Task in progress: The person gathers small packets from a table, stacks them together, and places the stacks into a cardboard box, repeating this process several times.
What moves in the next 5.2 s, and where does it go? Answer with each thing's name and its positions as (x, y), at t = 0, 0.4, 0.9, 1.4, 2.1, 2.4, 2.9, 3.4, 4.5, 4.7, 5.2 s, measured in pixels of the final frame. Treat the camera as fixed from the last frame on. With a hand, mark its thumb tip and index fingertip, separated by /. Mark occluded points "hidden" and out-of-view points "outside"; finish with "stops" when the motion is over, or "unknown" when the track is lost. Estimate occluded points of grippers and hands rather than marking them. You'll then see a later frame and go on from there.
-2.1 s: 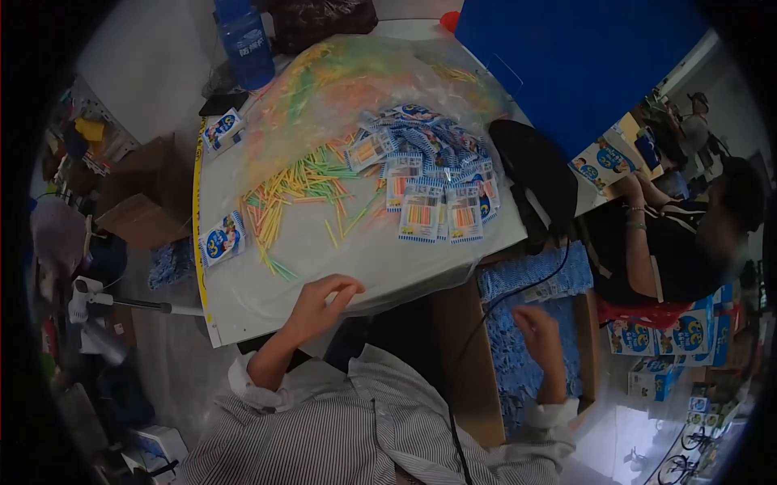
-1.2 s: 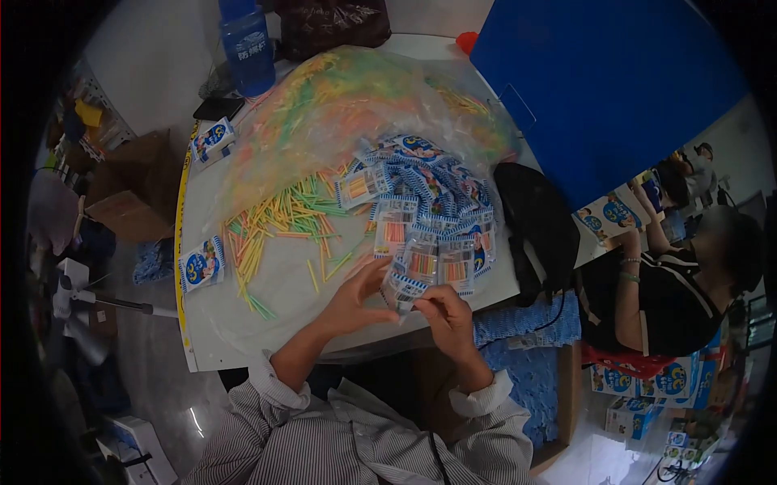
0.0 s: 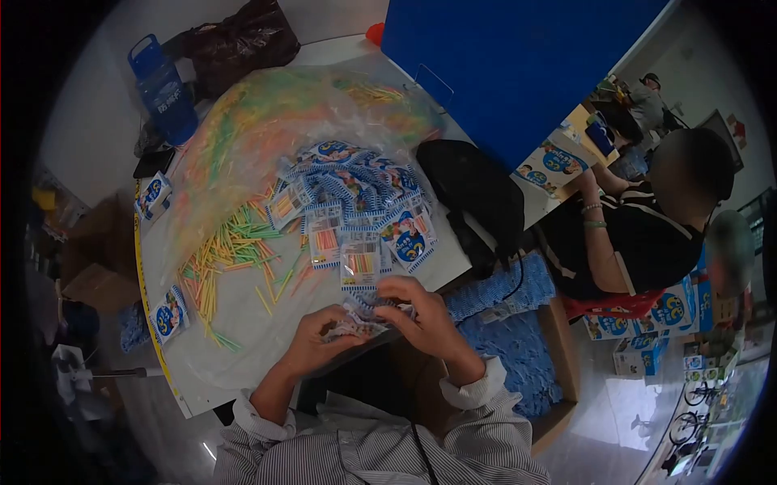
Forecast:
stack of blue-and-white candy packets: (362, 318) (350, 309) (327, 300) (311, 304) (276, 286) (263, 307) (250, 295) (271, 299) (290, 280) (312, 288) (333, 277)
left hand: (359, 349)/(358, 330) (351, 320)/(335, 298) (340, 320)/(336, 296) (325, 309)/(320, 294) (295, 302)/(282, 277) (288, 307)/(277, 287) (274, 312)/(264, 290) (292, 324)/(287, 303) (321, 313)/(308, 275) (329, 304)/(297, 255) (345, 305)/(330, 267)
right hand: (377, 319)/(374, 294) (360, 332)/(376, 275) (347, 306)/(346, 293) (347, 245)/(347, 237) (319, 220)/(319, 212) (291, 272)/(288, 264) (292, 206)/(300, 199) (314, 232)/(317, 216) (338, 249)/(332, 233) (379, 264)/(354, 253) (342, 296)/(351, 257)

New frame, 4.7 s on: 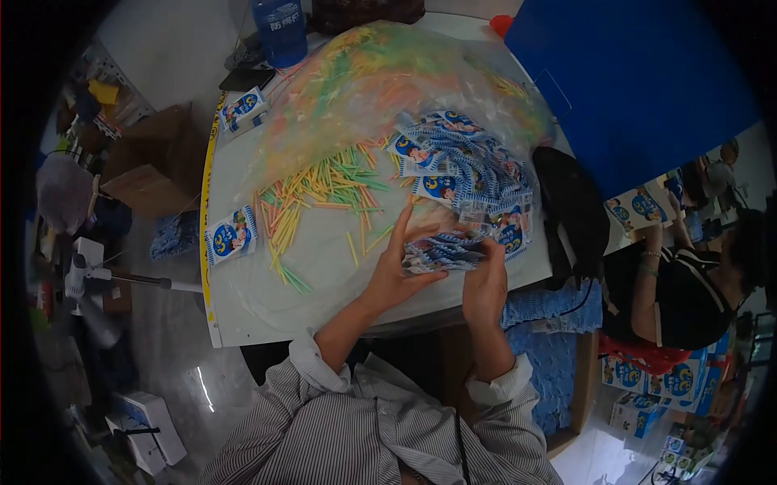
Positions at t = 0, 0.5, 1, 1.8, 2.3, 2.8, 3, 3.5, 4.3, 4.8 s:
stack of blue-and-white candy packets: (443, 252) (444, 246) (530, 327) (541, 381) (550, 335) (544, 325) (544, 328) (545, 327) (544, 327) (551, 333)
black cable: (458, 418) (458, 418) (458, 418) (476, 382) (522, 353) (488, 333) (482, 327) (474, 324) (467, 325) (464, 324)
left hand: (443, 272)/(418, 213) (441, 277)/(438, 235) (515, 347)/(533, 300) (499, 381)/(493, 376) (541, 360)/(551, 334) (506, 344)/(511, 320) (500, 339)/(505, 316) (493, 337)/(498, 315) (485, 338)/(491, 319) (483, 337)/(488, 317)
right hand: (502, 248)/(473, 229) (451, 268)/(465, 232) (513, 340)/(531, 313) (543, 384)/(547, 382) (542, 338)/(553, 336) (536, 327)/(552, 327) (535, 329)/(553, 330) (536, 331)/(554, 329) (533, 332)/(552, 327) (542, 338)/(558, 336)

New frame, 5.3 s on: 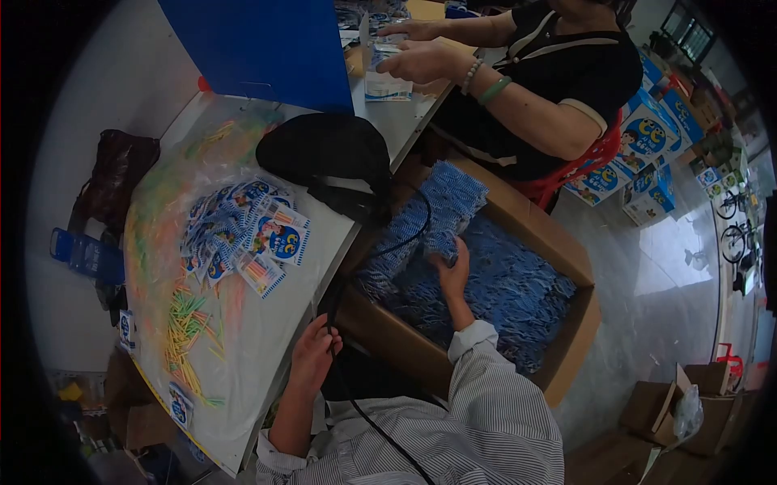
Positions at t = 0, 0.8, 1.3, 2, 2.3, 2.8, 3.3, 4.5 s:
black cable: (330, 333) (332, 336) (335, 335) (329, 337) (329, 340) (328, 345) (326, 345) (323, 349)
left hand: (328, 339)/(325, 316) (330, 338)/(327, 319) (331, 339)/(329, 320) (323, 338)/(327, 324) (320, 337)/(330, 327) (314, 341)/(324, 330) (309, 341)/(320, 331) (306, 346)/(318, 336)
right hand: (435, 255)/(457, 236) (428, 256)/(449, 244) (427, 250)/(449, 235) (424, 260)/(451, 245) (427, 262)/(461, 246) (425, 259)/(441, 246) (427, 262)/(447, 264) (434, 260)/(444, 257)

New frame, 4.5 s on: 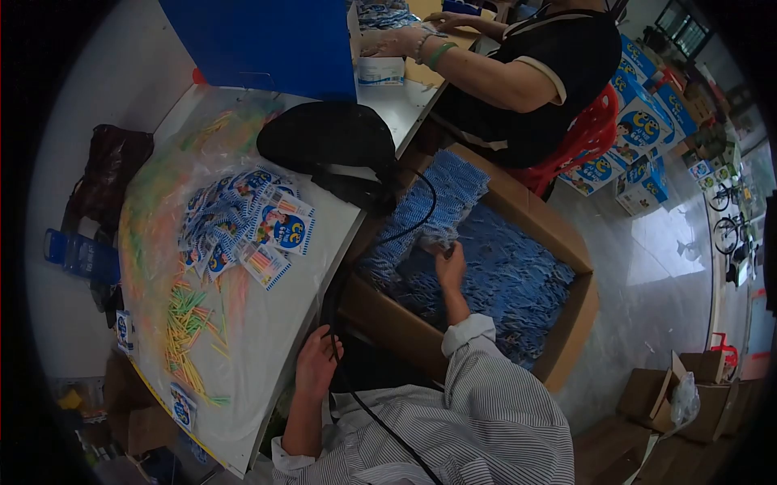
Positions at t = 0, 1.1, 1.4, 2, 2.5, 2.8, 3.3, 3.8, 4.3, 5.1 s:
stack of blue-and-white candy packets: (438, 240) (440, 239) (440, 243) (440, 256) (444, 248) (440, 238) (441, 238) (443, 237) (441, 240) (447, 239)
black cable: (333, 339) (387, 398) stops
left hand: (314, 337)/(325, 327) (300, 324)/(308, 320) (413, 263)/(414, 258) (432, 263)/(433, 245) (429, 250)/(431, 242) (421, 240)/(423, 240) (421, 244)/(427, 235) (424, 242)/(427, 228) (433, 244)/(432, 230) (424, 247)/(427, 242)
right hand: (437, 247)/(447, 244) (437, 246)/(445, 248) (439, 249)/(444, 246) (434, 267)/(436, 255) (444, 259)/(447, 248) (460, 254)/(465, 241) (455, 245)/(453, 236) (451, 254)/(454, 238) (451, 251)/(451, 242) (467, 244)/(466, 238)

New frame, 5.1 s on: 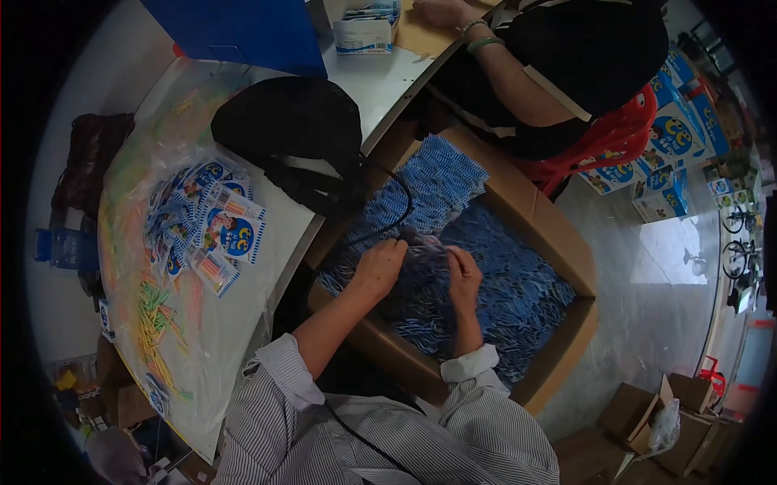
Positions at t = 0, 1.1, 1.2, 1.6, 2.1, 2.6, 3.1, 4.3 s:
stack of blue-and-white candy packets: (426, 249) (512, 219) (523, 222) (485, 216) (501, 213) (490, 210) (495, 220) (396, 295)
left hand: (396, 257)/(401, 251) (401, 248)/(412, 231) (403, 247)/(413, 232) (398, 266)/(402, 253) (367, 300)/(369, 285) (338, 321)/(337, 306) (324, 329)/(321, 317) (385, 313)/(384, 287)
right hand: (450, 255)/(450, 248) (514, 221)/(523, 221) (524, 226)/(533, 224) (484, 226)/(489, 217) (506, 220)/(512, 212) (487, 220)/(506, 220) (491, 231)/(497, 232) (394, 310)/(404, 295)

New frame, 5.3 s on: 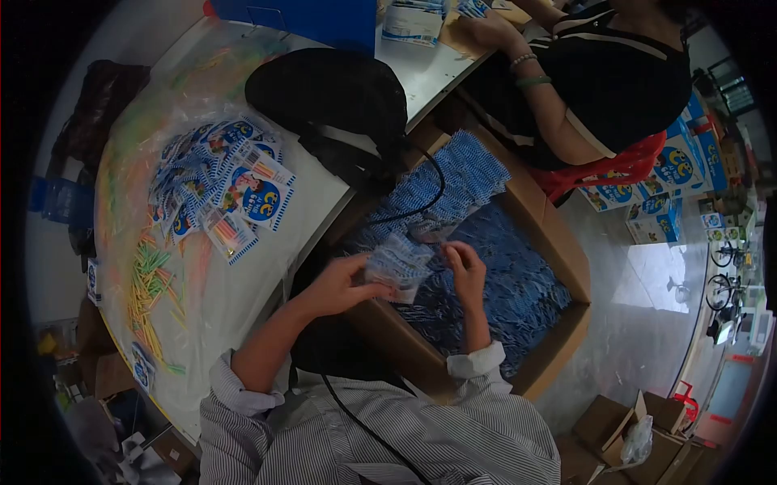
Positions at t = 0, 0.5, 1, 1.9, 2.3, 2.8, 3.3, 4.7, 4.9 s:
stack of blue-and-white candy packets: (396, 267) (314, 264) (307, 284) (304, 293) (348, 271) (324, 264) (221, 275) (434, 250) (433, 241)
left hand: (387, 303)/(388, 285) (321, 288)/(320, 258) (312, 310)/(313, 284) (310, 315)/(308, 285) (341, 294)/(340, 263) (330, 290)/(319, 251) (232, 286)/(218, 267) (243, 320)/(209, 289) (241, 326)/(215, 297)
right hand: (447, 250)/(447, 250) (446, 264)/(453, 251) (444, 239)/(448, 233) (431, 240)/(447, 239) (431, 250)/(447, 234) (343, 244)/(336, 213) (220, 259)/(209, 242) (435, 258)/(443, 251) (428, 244)/(437, 239)

